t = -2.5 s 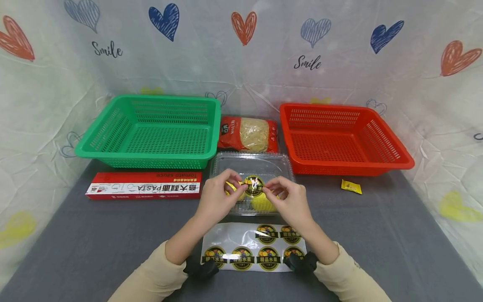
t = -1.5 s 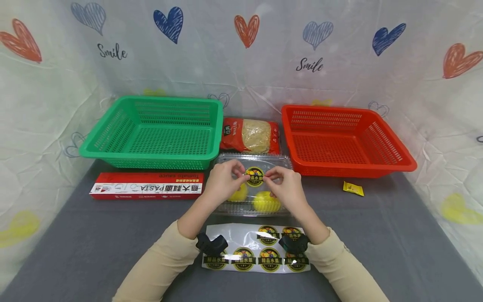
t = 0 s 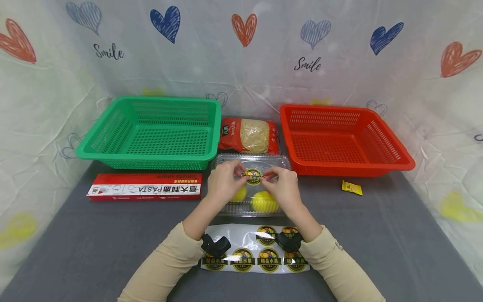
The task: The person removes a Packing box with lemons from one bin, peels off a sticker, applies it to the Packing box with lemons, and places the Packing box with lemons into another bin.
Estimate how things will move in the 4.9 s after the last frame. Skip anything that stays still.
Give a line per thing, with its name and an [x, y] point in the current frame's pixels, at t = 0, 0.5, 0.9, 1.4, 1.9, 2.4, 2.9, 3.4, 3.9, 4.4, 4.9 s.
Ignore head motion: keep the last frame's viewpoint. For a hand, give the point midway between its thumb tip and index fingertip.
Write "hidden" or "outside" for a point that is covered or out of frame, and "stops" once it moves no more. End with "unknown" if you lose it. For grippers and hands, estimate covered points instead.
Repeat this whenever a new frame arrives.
left hand: [244, 175] [246, 177] [247, 180] [248, 180] [246, 181] [245, 176] [240, 169] [232, 168] [226, 170] [223, 173] [221, 174]
right hand: [260, 178] [256, 179] [253, 180] [253, 177] [254, 178] [259, 175] [263, 172] [281, 171] [296, 170] [313, 170] [327, 168]

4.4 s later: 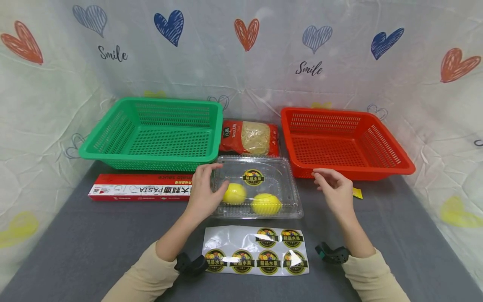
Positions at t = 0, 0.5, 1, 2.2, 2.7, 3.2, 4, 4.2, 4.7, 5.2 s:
right hand: [313, 172] [327, 171] [338, 172] [352, 172] [359, 171] [361, 167] stops

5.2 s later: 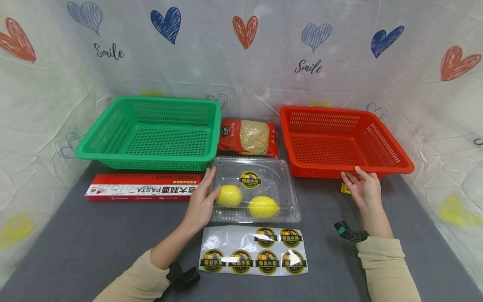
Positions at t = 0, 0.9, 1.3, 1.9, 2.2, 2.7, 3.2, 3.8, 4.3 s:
clear plastic box with lemons: [251, 190] [256, 197] [258, 195] [260, 187] [258, 183] [264, 173] [271, 161] [280, 152] [286, 147]
round black and gold sticker: [250, 180] [255, 186] [257, 183] [257, 174] [256, 170] [261, 159] [268, 149] [277, 140] [283, 134]
left hand: [216, 177] [218, 180] [218, 178] [216, 171] [215, 166] [221, 156] [229, 144] [240, 135] [247, 130]

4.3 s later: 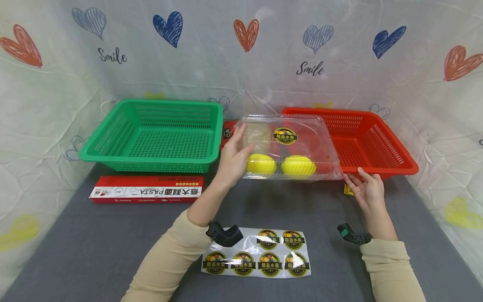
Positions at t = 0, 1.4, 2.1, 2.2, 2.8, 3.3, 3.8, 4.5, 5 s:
clear plastic box with lemons: [288, 148] [314, 138] [328, 136] [329, 135] [335, 134] [338, 136] [337, 138] [333, 142] [330, 142]
round black and gold sticker: [285, 136] [309, 125] [324, 123] [326, 122] [334, 121] [336, 124] [334, 127] [334, 133] [332, 134]
left hand: [248, 132] [276, 118] [292, 117] [293, 117] [301, 116] [305, 120] [304, 123] [305, 128] [305, 128]

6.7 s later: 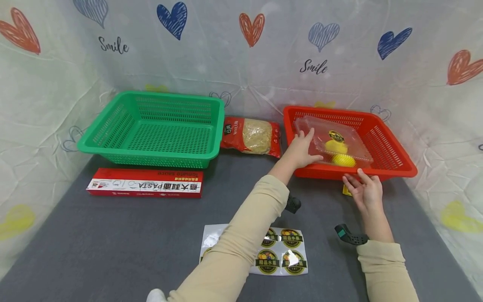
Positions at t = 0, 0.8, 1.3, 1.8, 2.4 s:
left hand: [317, 143] [316, 150] [313, 156] [316, 150] [315, 147]

